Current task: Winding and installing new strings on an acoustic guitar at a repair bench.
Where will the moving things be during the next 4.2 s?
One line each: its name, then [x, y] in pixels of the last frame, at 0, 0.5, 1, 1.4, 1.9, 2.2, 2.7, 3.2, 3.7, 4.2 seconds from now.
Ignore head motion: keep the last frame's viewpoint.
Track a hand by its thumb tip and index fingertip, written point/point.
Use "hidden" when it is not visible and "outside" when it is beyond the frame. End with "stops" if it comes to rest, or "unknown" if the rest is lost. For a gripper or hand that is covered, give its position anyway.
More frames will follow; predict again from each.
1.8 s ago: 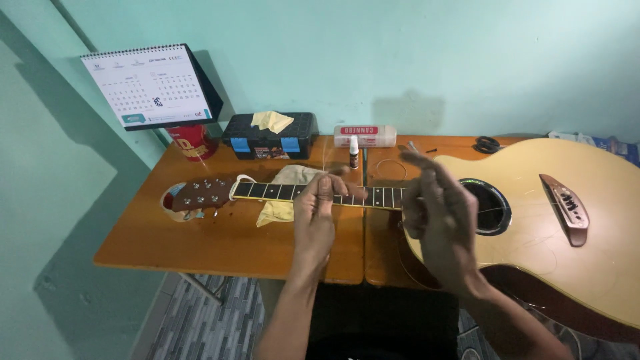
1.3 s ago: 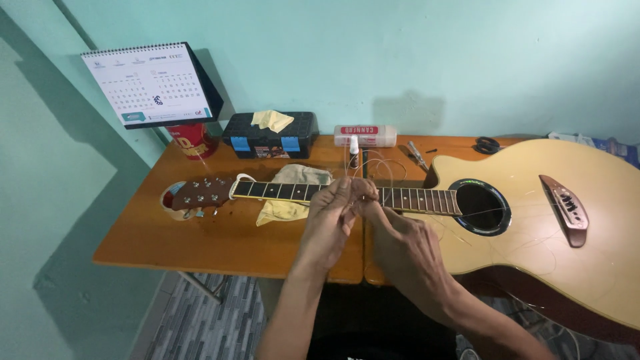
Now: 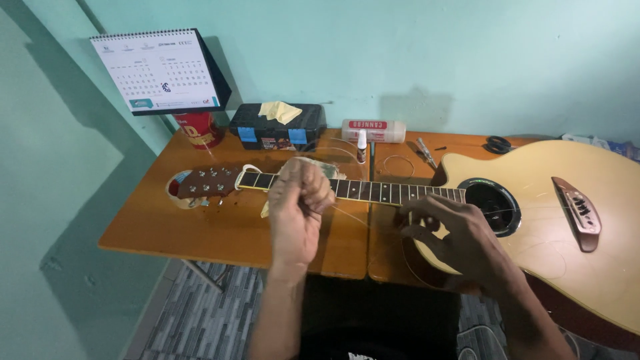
thin metal guitar string: [340, 195] [380, 201] [390, 202] [390, 203] [386, 218] [391, 228] [388, 208] [385, 218] [388, 224] [389, 225]
left hand: [293, 164]/[302, 185] [348, 178]/[364, 202] [369, 185]/[377, 199] [377, 191]/[378, 211] [376, 197]/[386, 203] [383, 210]/[386, 221] [369, 195]/[382, 205] [379, 206]/[383, 229] [374, 203]/[379, 211] [382, 197]/[392, 210]
right hand: [405, 231]/[400, 214] [406, 176]/[401, 145] [396, 184]/[383, 189] [399, 188]/[388, 171] [400, 204]/[385, 204] [408, 208]/[388, 211] [418, 197]/[429, 148] [398, 201]/[378, 212] [420, 187]/[399, 201] [407, 187]/[393, 186]

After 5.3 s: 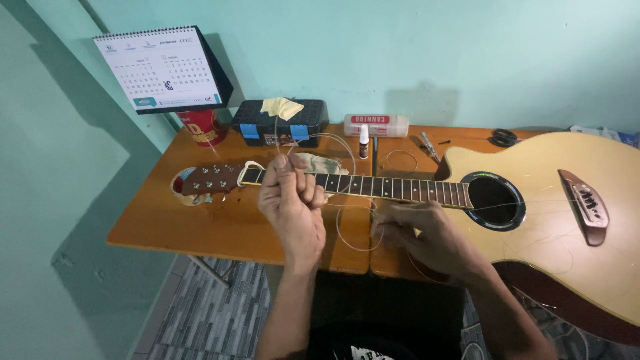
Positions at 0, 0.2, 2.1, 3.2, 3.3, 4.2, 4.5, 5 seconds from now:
thin metal guitar string: [338, 192] [305, 178] [287, 181] [271, 136] [284, 137] [369, 184] [371, 178] [384, 170]
left hand: [284, 165]/[301, 171] [244, 159]/[263, 165] [240, 155]/[259, 165] [247, 126]/[266, 131] [258, 122]/[274, 126] [335, 146]/[351, 149] [340, 152]/[351, 150] [345, 153]/[361, 153]
right hand: [381, 230]/[379, 232] [397, 262]/[401, 281] [513, 185]/[466, 154] [568, 234]/[567, 230] [470, 274]/[477, 248] [372, 197]/[399, 156] [388, 195]/[380, 202] [456, 162]/[446, 161]

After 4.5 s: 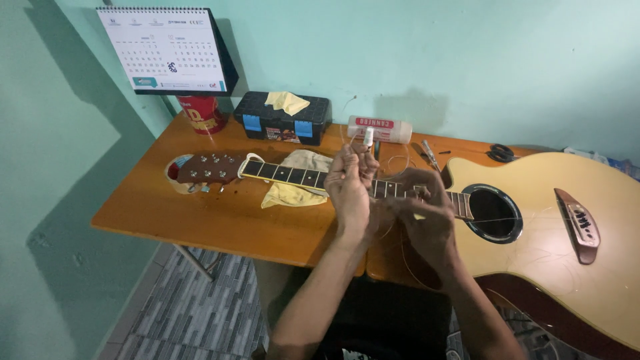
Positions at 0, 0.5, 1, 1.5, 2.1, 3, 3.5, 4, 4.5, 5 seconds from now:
thin metal guitar string: [380, 180] [393, 172] [392, 168] [406, 185] [404, 183] [409, 190] [417, 191] [407, 180] [422, 212] [417, 204]
left hand: [350, 151]/[363, 150] [356, 153]/[371, 154] [357, 155]/[374, 153] [374, 163]/[388, 171] [382, 164]/[396, 178] [384, 162]/[398, 177] [382, 168]/[396, 173] [366, 164]/[381, 163] [403, 180]/[414, 191] [402, 180]/[414, 193]
right hand: [395, 198]/[387, 204] [463, 171]/[454, 169] [448, 179]/[439, 172] [435, 179]/[430, 168] [427, 200]/[429, 173] [433, 187]/[428, 190] [465, 193]/[460, 194] [458, 199]/[456, 201] [442, 187]/[444, 190] [433, 198]/[425, 198]

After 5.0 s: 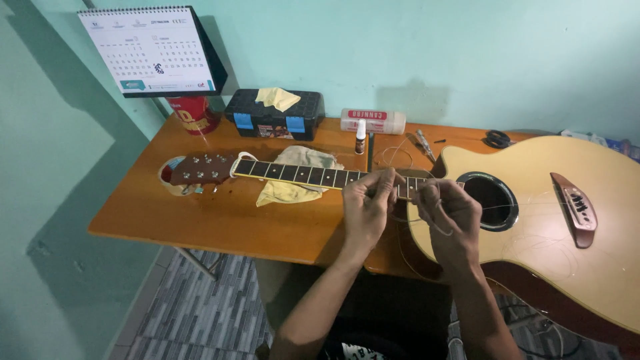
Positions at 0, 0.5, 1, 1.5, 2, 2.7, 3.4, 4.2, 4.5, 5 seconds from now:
thin metal guitar string: [410, 195] [407, 193] [406, 193] [411, 194] [418, 198] [409, 190] [414, 193] [428, 208] [430, 208] [435, 205]
left hand: [393, 171]/[406, 185] [384, 170]/[396, 181] [382, 169]/[396, 180] [390, 173]/[403, 189] [409, 181]/[417, 197] [379, 169]/[390, 175] [388, 173]/[406, 175] [415, 199]/[416, 195] [407, 192]/[408, 190] [405, 195]/[412, 197]
right hand: [426, 188]/[418, 189] [439, 209]/[437, 180] [422, 207]/[412, 192] [425, 196]/[414, 187] [414, 218]/[411, 207] [478, 196]/[459, 206] [444, 202]/[437, 207] [451, 201]/[441, 200] [469, 207]/[458, 211] [509, 193]/[491, 205]

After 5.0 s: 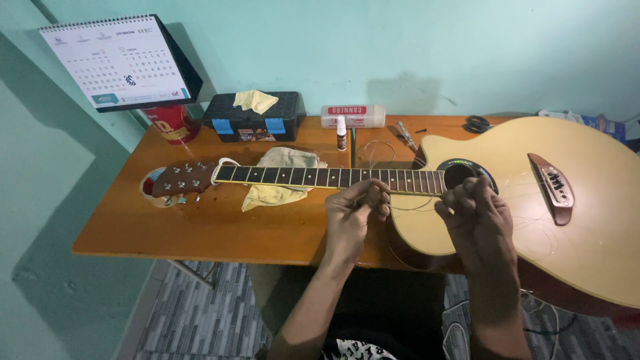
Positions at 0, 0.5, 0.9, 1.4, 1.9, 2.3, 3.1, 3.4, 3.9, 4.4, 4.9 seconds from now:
thin metal guitar string: [412, 195] [417, 209] [411, 200] [411, 210] [423, 212] [425, 206] [415, 209] [403, 198] [406, 220] [408, 218] [410, 227]
left hand: [381, 188]/[388, 190] [394, 197]/[394, 199] [386, 190]/[390, 193] [398, 203]/[401, 205] [400, 205]/[403, 198] [402, 213]/[404, 209] [377, 185]/[384, 172] [371, 191]/[379, 182] [379, 192]/[387, 187] [386, 197]/[395, 191] [380, 193]/[389, 187]
right hand: [482, 177]/[466, 190] [453, 193]/[438, 182] [441, 195]/[435, 203] [422, 198]/[419, 197] [470, 190]/[465, 198] [454, 172]/[443, 173] [404, 215]/[398, 183] [427, 197]/[440, 155] [413, 189]/[420, 175] [439, 209]/[447, 185] [401, 218]/[400, 219]

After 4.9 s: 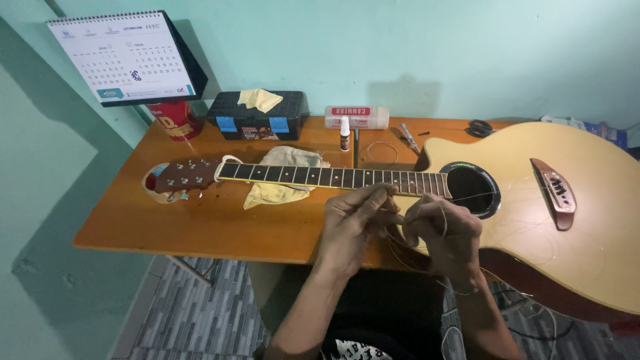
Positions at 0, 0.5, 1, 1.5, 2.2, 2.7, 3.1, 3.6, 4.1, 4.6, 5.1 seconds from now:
thin metal guitar string: [415, 228] [412, 226] [414, 231] [413, 235] [407, 262] [411, 254] [409, 251] [388, 267] [384, 263] [386, 267] [376, 266]
left hand: [386, 193]/[395, 188] [388, 209]/[393, 204] [403, 225]/[407, 220] [396, 225]/[406, 223] [397, 251]/[410, 255] [405, 234]/[412, 237] [402, 226]/[406, 219] [396, 237]/[399, 233] [385, 228]/[392, 231] [386, 234]/[390, 235] [380, 233]/[384, 234]
right hand: [405, 219]/[405, 220] [440, 208]/[431, 215] [428, 220]/[418, 214] [422, 224]/[417, 217] [424, 240]/[413, 241] [422, 223]/[415, 222] [418, 219]/[416, 215] [408, 238]/[402, 237] [405, 234]/[404, 230] [399, 230]/[394, 227] [411, 233]/[410, 228]

